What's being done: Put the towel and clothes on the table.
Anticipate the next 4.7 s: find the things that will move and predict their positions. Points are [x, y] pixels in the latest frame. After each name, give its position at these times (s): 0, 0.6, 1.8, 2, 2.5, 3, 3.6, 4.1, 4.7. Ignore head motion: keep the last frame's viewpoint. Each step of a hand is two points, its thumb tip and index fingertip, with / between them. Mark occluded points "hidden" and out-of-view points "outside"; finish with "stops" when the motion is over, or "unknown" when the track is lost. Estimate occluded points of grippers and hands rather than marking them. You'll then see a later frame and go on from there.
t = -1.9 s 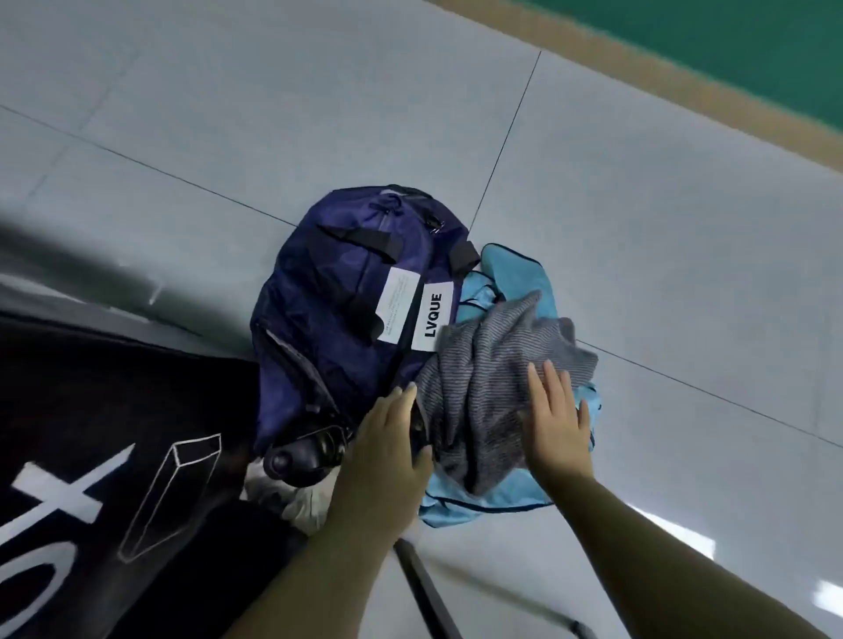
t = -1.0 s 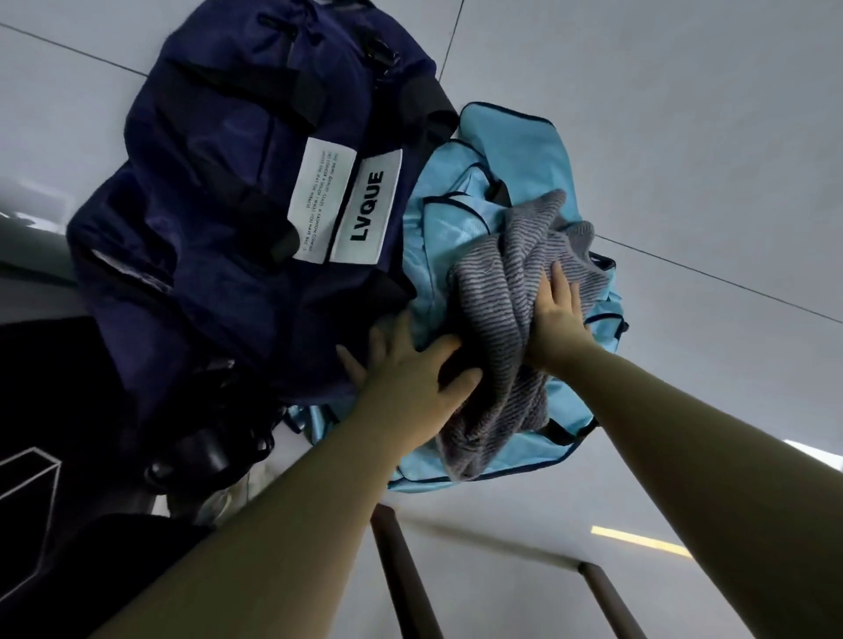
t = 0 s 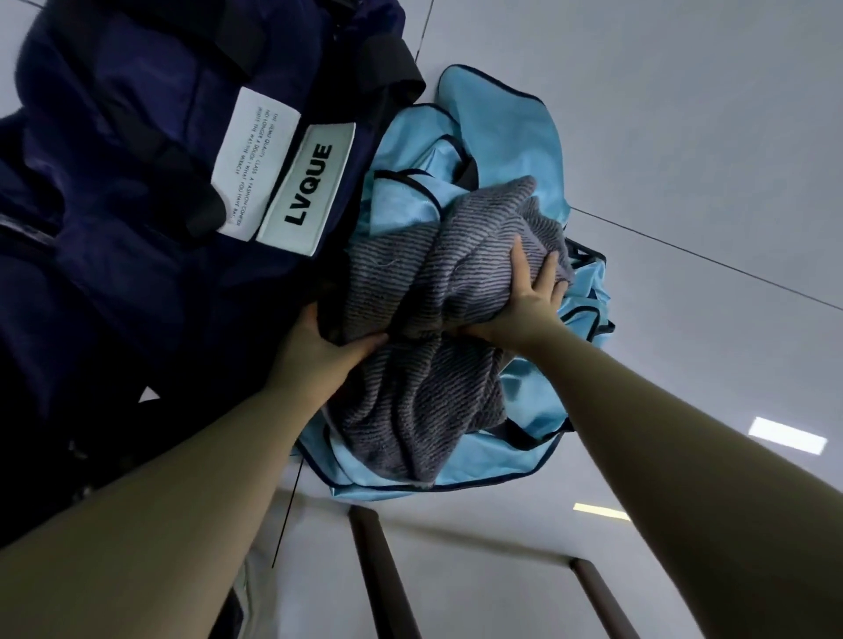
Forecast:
gray striped towel: [441, 323] [422, 340] hidden hidden hidden hidden hidden hidden hidden
pile of light blue sports bibs: [454, 198] [422, 197] hidden hidden hidden hidden hidden hidden hidden
left hand: [387, 337]/[340, 294] [389, 341]/[368, 287] unknown
right hand: [452, 326]/[517, 235] [451, 349]/[494, 270] unknown

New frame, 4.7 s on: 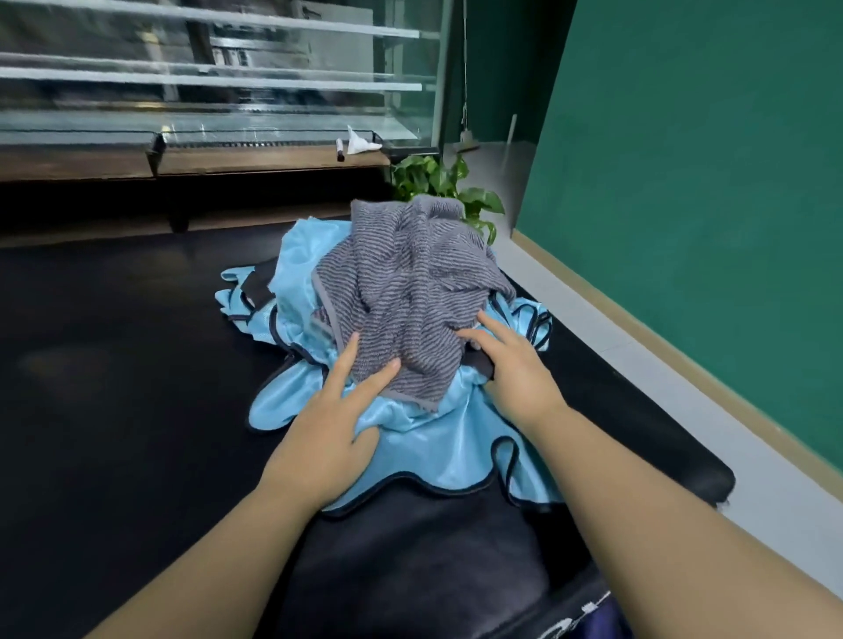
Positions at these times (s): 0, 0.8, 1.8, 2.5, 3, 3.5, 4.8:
gray striped towel: [411, 292] [437, 266] stops
purple duffel backpack: [603, 622] [603, 622] [603, 622] [603, 622] [657, 621] [675, 624] [693, 624]
left hand: [371, 418]/[398, 357] [670, 520]/[642, 427] outside outside outside outside outside
right hand: [509, 379]/[456, 329] [705, 546]/[736, 490] outside outside outside outside outside

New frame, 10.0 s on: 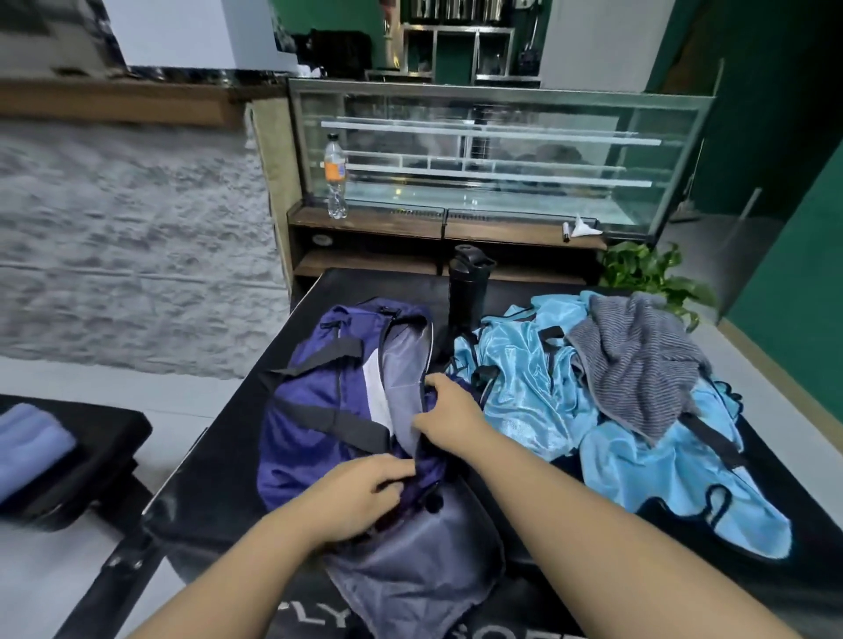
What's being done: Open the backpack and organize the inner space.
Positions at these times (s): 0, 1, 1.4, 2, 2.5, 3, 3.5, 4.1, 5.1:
purple duffel backpack: [362, 422] [310, 372] [296, 386] [323, 424] [340, 425] [334, 430] [340, 432] [335, 427] [334, 408]
left hand: [399, 480]/[428, 476] [268, 195]/[251, 213] [230, 206]/[207, 220] [332, 411]/[338, 374] [300, 407]/[309, 396] [302, 327]/[319, 302] [315, 407]/[327, 363] [343, 437]/[319, 451] [290, 401]/[267, 404]
right hand: [417, 419]/[419, 388] [382, 330]/[435, 283] [400, 278]/[404, 302] [352, 392]/[340, 376] [413, 359]/[417, 346] [334, 446]/[325, 407] [350, 416]/[343, 389] [353, 442]/[354, 448] [393, 404]/[402, 400]

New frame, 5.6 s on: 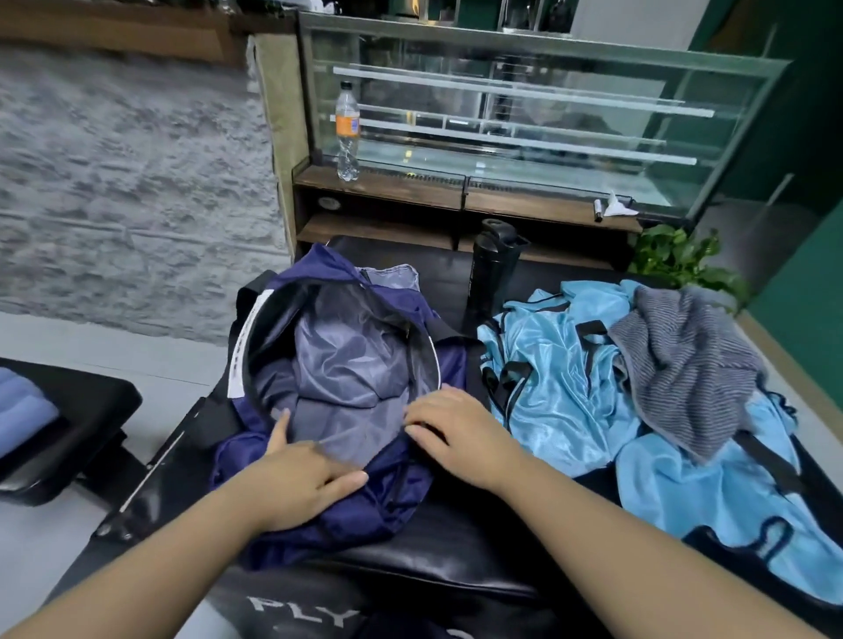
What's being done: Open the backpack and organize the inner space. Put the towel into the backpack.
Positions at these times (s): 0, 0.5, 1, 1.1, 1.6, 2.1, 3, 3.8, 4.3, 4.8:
gray striped towel: [685, 362] [685, 362] [681, 350] [675, 340] [512, 248] [454, 281] [450, 295] stops
purple duffel backpack: [336, 402] [315, 392] stops
light blue black-trimmed sports bib: [556, 382] [556, 382] [556, 382] [556, 382] [556, 382] [556, 382] [556, 382] [556, 382] [581, 364] [667, 386]
left hand: [361, 469]/[366, 475] [437, 416]/[422, 371] [481, 421]/[473, 379] [479, 424]/[473, 381] [471, 426]/[466, 380] [466, 431]/[465, 381] [467, 426]/[464, 387] [467, 428]/[464, 390] [495, 430]/[477, 392] [613, 368]/[649, 355]
right hand: [407, 426]/[405, 427] [625, 367]/[670, 338] [692, 366]/[692, 376] [719, 348]/[716, 346] [559, 220]/[546, 191] [468, 260]/[469, 235] [563, 352]/[575, 355] [601, 306]/[590, 318] [662, 310]/[650, 314] [721, 314]/[720, 316]

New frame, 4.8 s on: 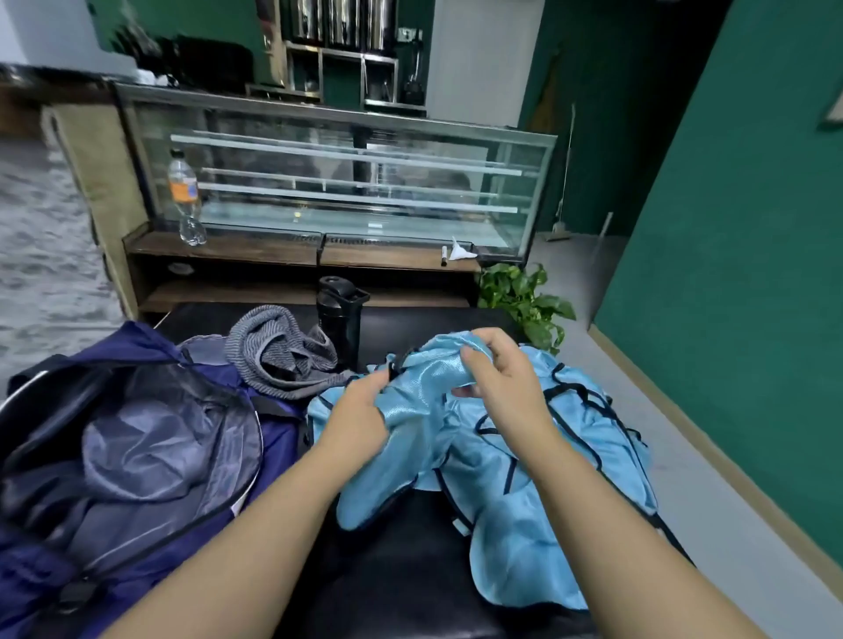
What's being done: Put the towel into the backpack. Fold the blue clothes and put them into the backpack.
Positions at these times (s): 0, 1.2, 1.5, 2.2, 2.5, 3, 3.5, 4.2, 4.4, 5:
light blue black-trimmed sports bib: [402, 422] [293, 543] [286, 566] [378, 531] [380, 581] outside outside hidden hidden hidden
light blue black-trimmed sports bib: hidden hidden hidden [534, 341] [489, 420] [528, 495] stops
left hand: [400, 407]/[415, 391] [239, 548]/[244, 520] [243, 591]/[258, 492] [372, 483]/[397, 436] [352, 522]/[386, 486] [225, 575]/[216, 521] outside outside unknown
right hand: [456, 348]/[452, 350] [376, 496]/[382, 449] [329, 538]/[376, 470] [542, 391]/[579, 333] [492, 454]/[504, 401] [336, 608]/[358, 529] [451, 637]/outside outside unknown

